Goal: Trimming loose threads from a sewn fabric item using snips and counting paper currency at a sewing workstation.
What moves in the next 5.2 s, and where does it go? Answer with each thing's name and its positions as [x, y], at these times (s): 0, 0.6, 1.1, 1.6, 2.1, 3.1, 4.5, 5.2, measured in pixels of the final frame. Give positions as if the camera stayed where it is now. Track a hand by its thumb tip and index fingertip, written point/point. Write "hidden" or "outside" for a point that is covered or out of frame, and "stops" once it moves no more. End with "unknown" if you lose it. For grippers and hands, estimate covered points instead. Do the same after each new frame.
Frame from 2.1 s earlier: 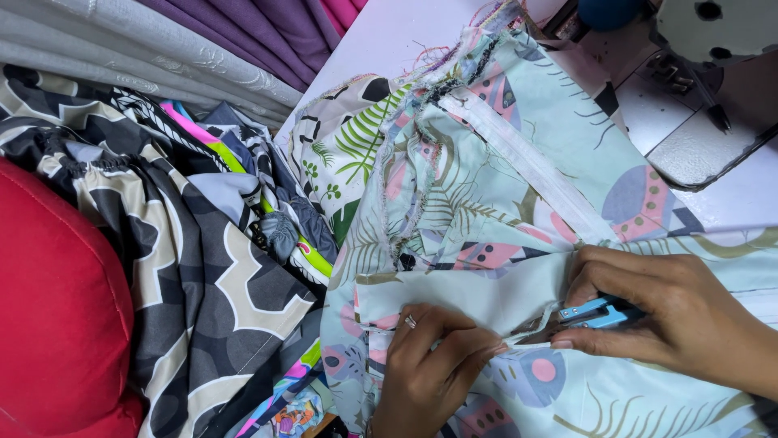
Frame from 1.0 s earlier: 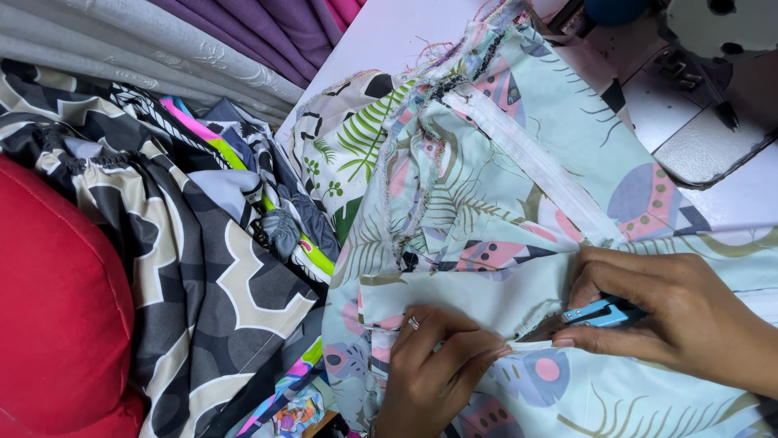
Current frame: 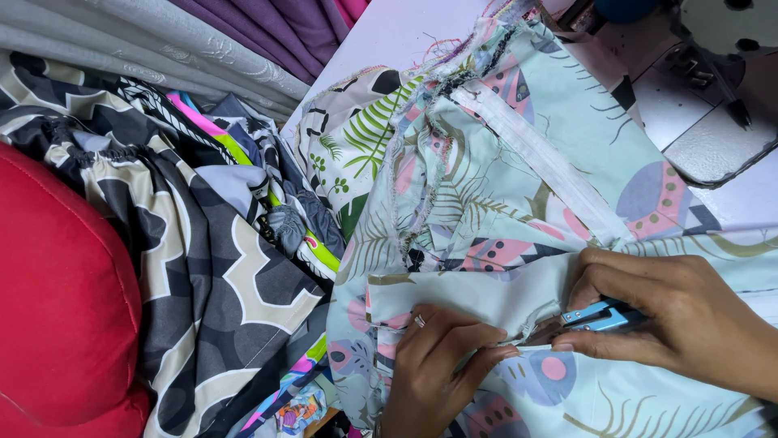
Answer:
blue thread snips: [583, 321] [584, 318] [582, 320] [595, 321] [627, 346] [594, 320] [576, 323] [573, 325]
mint feather-print zippered fabric cover: [562, 367] [562, 368] [563, 368] [570, 369] [584, 378] [564, 366] [557, 364] [556, 365]
left hand: [511, 343]/[497, 338] [512, 344]/[498, 337] [515, 344]/[499, 339] [518, 345]/[503, 330] [521, 335]/[514, 321] [496, 337]/[499, 307] [493, 338]/[491, 316] [492, 340]/[490, 318]
right hand: [561, 351]/[580, 319] [559, 349]/[579, 319] [559, 349]/[579, 324] [569, 350]/[594, 313] [608, 377]/[622, 330] [580, 344]/[624, 319] [563, 342]/[576, 307] [557, 348]/[573, 315]

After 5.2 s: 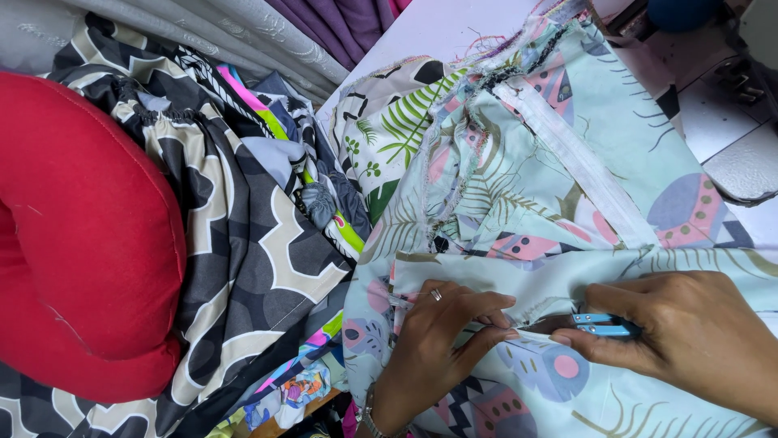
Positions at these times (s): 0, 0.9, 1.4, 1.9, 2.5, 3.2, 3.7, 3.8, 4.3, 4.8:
blue thread snips: [586, 325] [576, 324] [575, 326] [572, 329] [570, 331] [567, 331] [565, 332] [565, 332] [562, 335] [561, 339]
left hand: [508, 326]/[508, 305] [498, 328]/[490, 303] [495, 329]/[488, 311] [495, 331]/[486, 314] [499, 335]/[488, 317] [500, 334]/[487, 319] [500, 336]/[488, 321] [500, 335]/[489, 321] stops
right hand: [568, 346]/[586, 316] [560, 345]/[588, 321] [561, 345]/[581, 321] [555, 350]/[580, 326] [554, 351]/[580, 326] [553, 353]/[579, 326] [552, 351]/[577, 328] [551, 353]/[576, 329] stops

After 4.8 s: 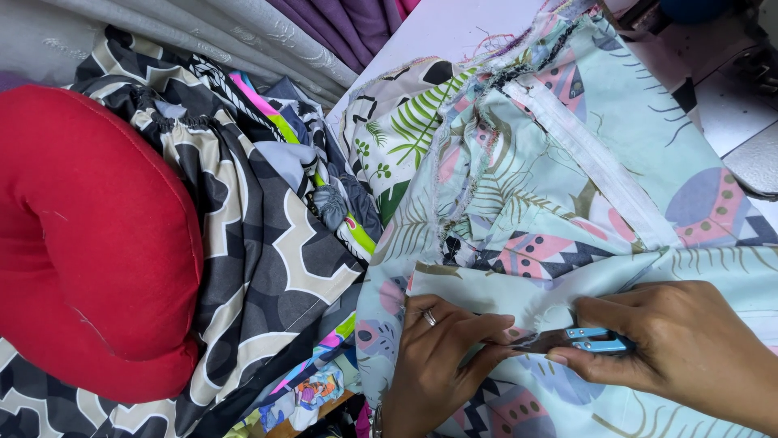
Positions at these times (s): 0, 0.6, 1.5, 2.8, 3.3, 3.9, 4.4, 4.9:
left hand: [516, 343]/[507, 325] [514, 344]/[501, 311] [519, 354]/[504, 324] [485, 341]/[474, 309] [493, 343]/[469, 298] [500, 345]/[457, 292] [495, 341]/[449, 288] [492, 342]/[455, 293]

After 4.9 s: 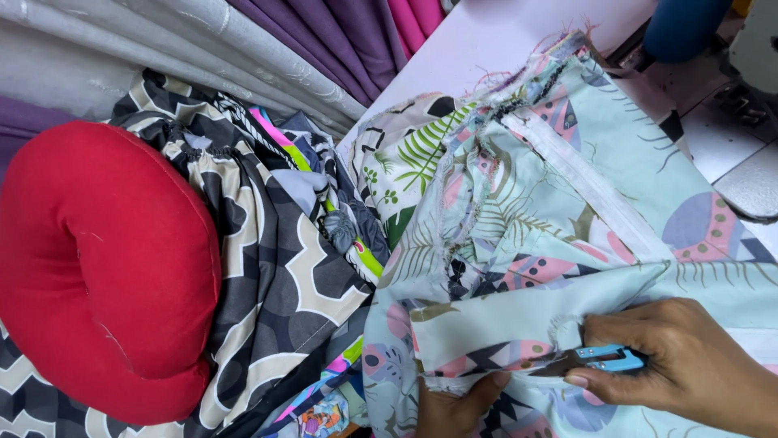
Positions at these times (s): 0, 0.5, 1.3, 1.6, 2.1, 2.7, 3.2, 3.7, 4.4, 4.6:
blue thread snips: [588, 360] [587, 362] [591, 366] [590, 372] [594, 370] [593, 370] [591, 376] [586, 381] [595, 378] [592, 385]
mint feather-print zippered fabric cover: [579, 394] [578, 397] [577, 398] [577, 405] [574, 405] [576, 410] [574, 415] [571, 417] [576, 419] [579, 423]
left hand: [500, 369]/[461, 320] [502, 372]/[455, 321] [514, 377]/[462, 324] [513, 379]/[463, 325] [517, 388]/[464, 326] [519, 390]/[464, 344] [525, 397]/[467, 341] [527, 399]/[464, 354] [528, 401]/[468, 347] [529, 404]/[467, 347]
right hand: [570, 379]/[592, 373] [569, 381]/[592, 375] [572, 383]/[600, 374] [571, 389]/[598, 370] [573, 390]/[609, 375] [577, 394]/[609, 374] [572, 395]/[603, 381] [569, 403]/[597, 383] [576, 407]/[600, 379] [572, 410]/[601, 390]

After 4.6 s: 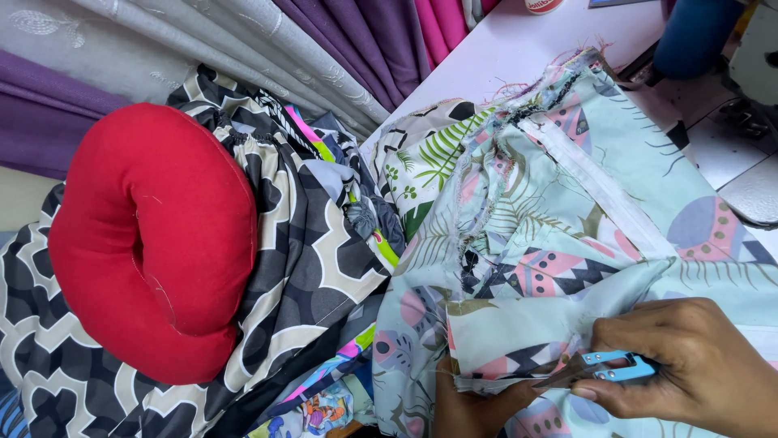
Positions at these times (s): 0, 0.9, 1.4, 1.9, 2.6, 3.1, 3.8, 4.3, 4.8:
blue thread snips: [597, 367] [600, 371] [603, 372] [605, 372] [607, 377] [619, 373] [624, 370] [625, 369] [681, 304]
mint feather-print zippered fabric cover: [583, 406] [584, 408] [585, 407] [586, 406] [588, 411] [593, 409] [599, 400] [601, 401] [584, 353]
left hand: [535, 389]/[477, 338] [558, 389]/[497, 336] [516, 392]/[513, 383] [524, 376]/[513, 383] [544, 388]/[528, 398] [556, 378]/[532, 397] [568, 372]/[547, 389] [572, 372]/[556, 386] [494, 310]/[489, 308]
right hand: [576, 389]/[605, 374] [576, 393]/[598, 373] [583, 387]/[604, 371] [582, 387]/[609, 372] [585, 394]/[600, 357] [597, 386]/[636, 370] [600, 379]/[629, 354] [601, 374]/[624, 360] [663, 328]/[657, 310]

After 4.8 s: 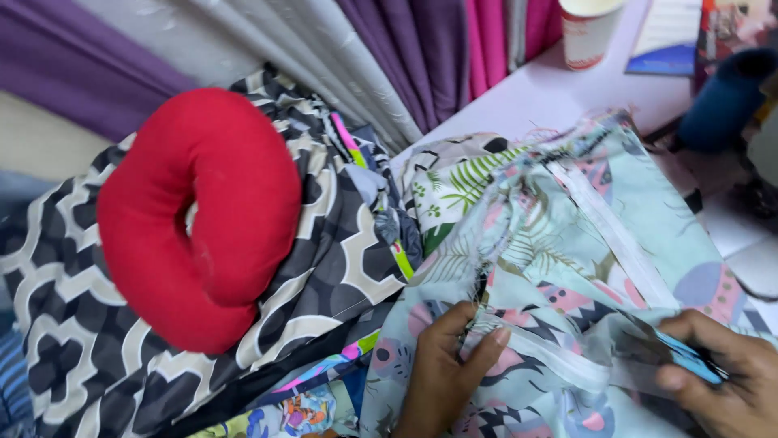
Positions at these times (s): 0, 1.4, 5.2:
blue thread snips: [678, 353] [735, 356] outside
mint feather-print zippered fabric cover: [583, 383] [609, 374] [643, 350]
left hand: [505, 328]/[499, 327] [510, 340]/[481, 278] [547, 328]/[569, 315]
right hand: [660, 371]/[655, 356] [697, 344]/[685, 323] unknown

